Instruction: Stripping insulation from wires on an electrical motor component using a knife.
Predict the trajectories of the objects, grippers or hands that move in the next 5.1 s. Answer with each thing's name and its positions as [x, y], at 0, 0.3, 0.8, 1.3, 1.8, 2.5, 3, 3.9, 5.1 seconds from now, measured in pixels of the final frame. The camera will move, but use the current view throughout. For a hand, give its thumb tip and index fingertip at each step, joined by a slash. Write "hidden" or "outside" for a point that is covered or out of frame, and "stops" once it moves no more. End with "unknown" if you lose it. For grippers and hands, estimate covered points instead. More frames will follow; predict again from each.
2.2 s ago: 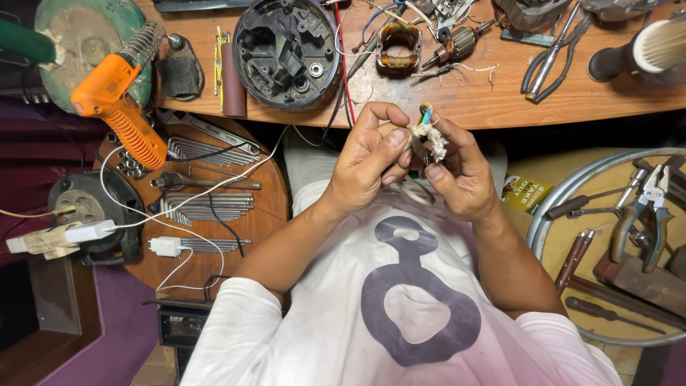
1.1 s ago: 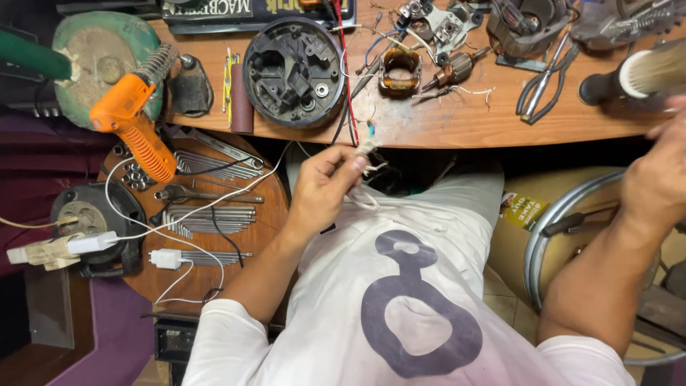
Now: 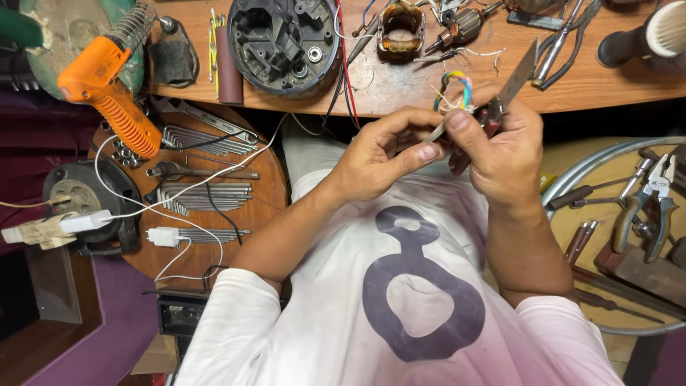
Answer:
white braided cable with coloured wires: [448, 118] [504, 110] [497, 81] [502, 112] [515, 113] [469, 121] [425, 108] [415, 108] [418, 108]
red utility knife: [493, 114] [558, 116] [553, 114] [561, 112] [569, 108] [513, 110] [468, 163] [438, 171] [437, 165]
left hand: [434, 151]/[443, 125] [438, 166]/[439, 148] [417, 166]/[445, 118] [411, 185]/[436, 154] [414, 167]/[441, 154] [419, 163]/[442, 147] [421, 143]/[427, 114] [421, 136]/[414, 101] [418, 136]/[405, 93]
right hand: [454, 113]/[458, 112] [556, 74]/[560, 68] [589, 49]/[575, 53] [601, 59]/[594, 67] [616, 54]/[619, 64] [491, 99]/[488, 104] [477, 150]/[477, 119] [446, 160]/[437, 141] [445, 158]/[435, 140]

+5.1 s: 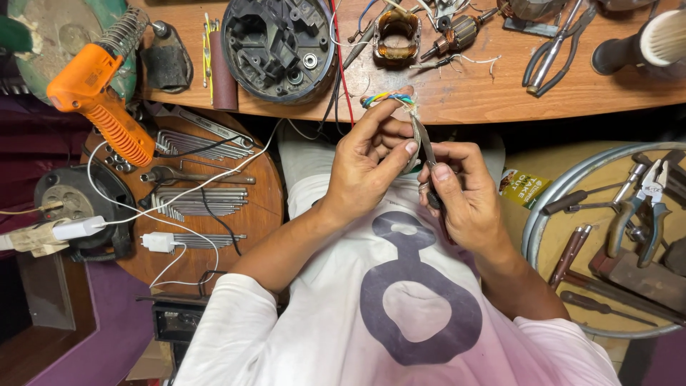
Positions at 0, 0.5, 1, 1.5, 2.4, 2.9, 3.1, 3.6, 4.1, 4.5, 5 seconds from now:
white braided cable with coloured wires: [414, 118] [408, 118] [419, 119] [417, 123] [454, 106] [418, 112] [413, 116] [406, 117] stops
red utility knife: [433, 174] [454, 176] [433, 170] [443, 173] [511, 111] [469, 103] [473, 116] [520, 119] [516, 110] [521, 106] [526, 113]
left hand: [413, 145]/[401, 102] [405, 142]/[390, 93] [416, 148]/[398, 94] [419, 153]/[401, 101] [417, 112]/[429, 105] [396, 107]/[399, 108] [388, 111]/[392, 113] [384, 114]/[397, 112] [376, 118]/[390, 104] stops
right hand: [441, 167]/[431, 149] [461, 172]/[452, 152] [441, 168]/[435, 133] [454, 149]/[442, 124] [507, 120]/[522, 120] [465, 109]/[475, 94] [455, 116]/[455, 110] [422, 113]/[443, 116] [415, 112]/[433, 116] [421, 122]/[435, 119] [425, 122]/[439, 120]

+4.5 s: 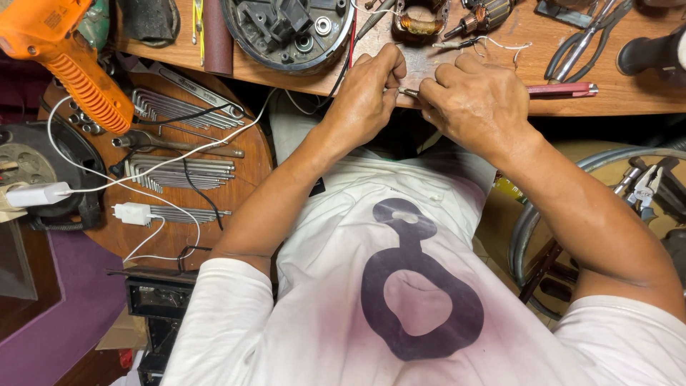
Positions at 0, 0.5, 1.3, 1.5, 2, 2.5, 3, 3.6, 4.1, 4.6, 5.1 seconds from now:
white braided cable with coloured wires: [407, 92] [409, 92] [415, 93] [416, 94] [418, 95] [420, 96] [421, 96] [426, 98] [444, 103] [449, 110] [427, 87]
red utility knife: [536, 91] [540, 99] [551, 119] [549, 127] [549, 138] [556, 143] [486, 105] [473, 107] [476, 139] [474, 143] [540, 127]
left hand: [381, 94]/[396, 80] [384, 93]/[396, 78] [384, 92]/[396, 78] [384, 91]/[396, 78] [384, 91]/[395, 78] [380, 91]/[396, 77] [387, 89]/[396, 77] [401, 84]/[395, 76] [409, 85]/[398, 72] [416, 95]/[402, 82] [397, 77]/[396, 67]
right hand: [426, 100]/[443, 98] [431, 101]/[447, 99] [443, 110]/[455, 106] [445, 112]/[456, 108] [446, 113]/[462, 114] [455, 112]/[467, 118] [466, 92]/[483, 103] [441, 117]/[447, 113] [456, 105]/[453, 118] [455, 103]/[455, 118] [448, 84]/[460, 88]

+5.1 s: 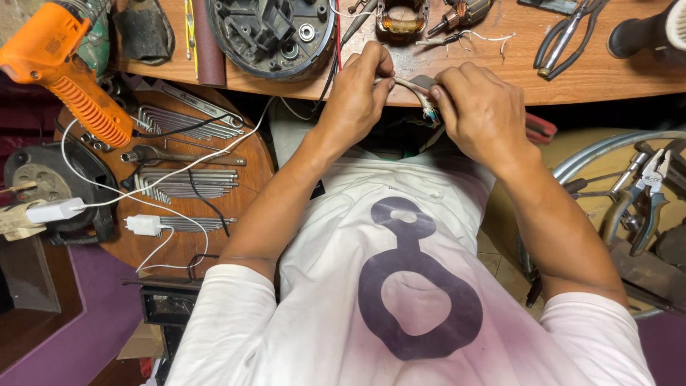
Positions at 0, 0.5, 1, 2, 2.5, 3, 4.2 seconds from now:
white braided cable with coloured wires: [416, 91] [405, 84] [403, 87] [414, 94] [413, 99] [418, 96] [453, 118]
red utility knife: [530, 124] [525, 98] [534, 89] [546, 118] [521, 160] [474, 122] [467, 161]
left hand: [387, 83]/[384, 73] [379, 88]/[387, 79] [378, 94]/[386, 82] [385, 88]/[385, 78] [378, 98]/[387, 89] [384, 95]/[386, 96] [438, 144]/[445, 134]
right hand: [436, 87]/[448, 90] [418, 83]/[439, 93] [427, 89]/[441, 96] [440, 100]/[455, 108] [436, 114]/[446, 119] [451, 116]/[466, 123] [477, 106]/[467, 102]

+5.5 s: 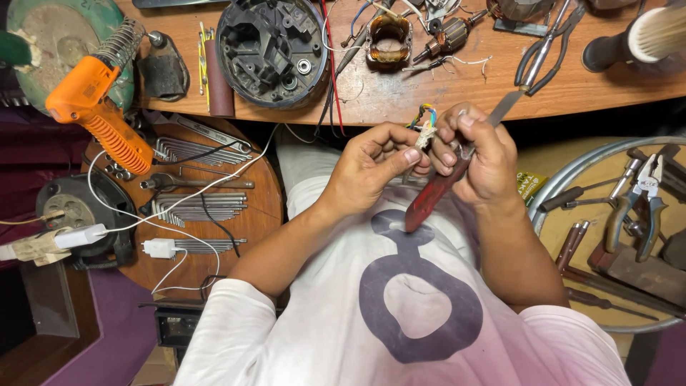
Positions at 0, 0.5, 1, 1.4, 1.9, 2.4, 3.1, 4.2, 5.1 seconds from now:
white braided cable with coloured wires: [426, 136] [435, 138] [425, 138] [426, 140] [417, 138] [423, 133] [409, 120] [409, 114] [407, 130]
red utility knife: [454, 169] [450, 179] [449, 171] [447, 173] [445, 171] [445, 169] [442, 163] [457, 145] [456, 154]
left hand: [419, 154]/[423, 141] [435, 160]/[441, 144] [423, 158]/[419, 144] [415, 141]/[419, 139] [408, 133]/[418, 141] [416, 152]/[417, 136] [402, 138]/[405, 123] [406, 139]/[404, 123] [407, 160]/[406, 141]
right hand: [455, 120]/[445, 127] [443, 135]/[435, 142] [430, 143]/[428, 140] [430, 145]/[426, 145] [425, 142]/[424, 144] [428, 143]/[431, 143] [433, 141]/[422, 129] [427, 139]/[428, 127] [432, 145]/[431, 132]

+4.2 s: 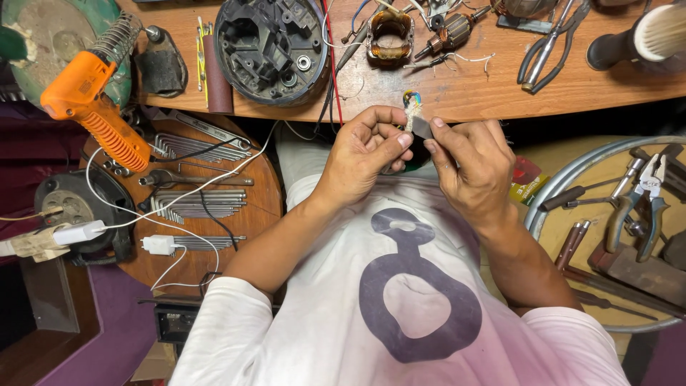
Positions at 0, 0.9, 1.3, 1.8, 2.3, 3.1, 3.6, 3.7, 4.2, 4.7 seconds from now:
white braided cable with coloured wires: [413, 114] [411, 130] [421, 143] [414, 135] [407, 126] [416, 144] [422, 146] [421, 146] [413, 118] [410, 117]
red utility knife: [461, 146] [459, 155] [469, 152] [449, 158] [447, 162] [461, 155] [444, 164] [445, 162] [451, 142] [445, 156]
left hand: [409, 139]/[407, 123] [409, 160]/[409, 141] [411, 159]/[414, 143] [405, 151]/[409, 136] [401, 149]/[400, 130] [406, 163]/[405, 146] [413, 141]/[421, 144] [410, 142]/[418, 145] [406, 148]/[413, 128] [407, 149]/[408, 127]
right hand: [430, 139]/[432, 127] [436, 145]/[435, 132] [459, 131]/[448, 121] [449, 133]/[428, 140] [432, 157]/[426, 143] [425, 153]/[431, 139] [431, 149]/[427, 146] [434, 147]/[430, 143] [454, 129]/[445, 113] [433, 153]/[423, 139]

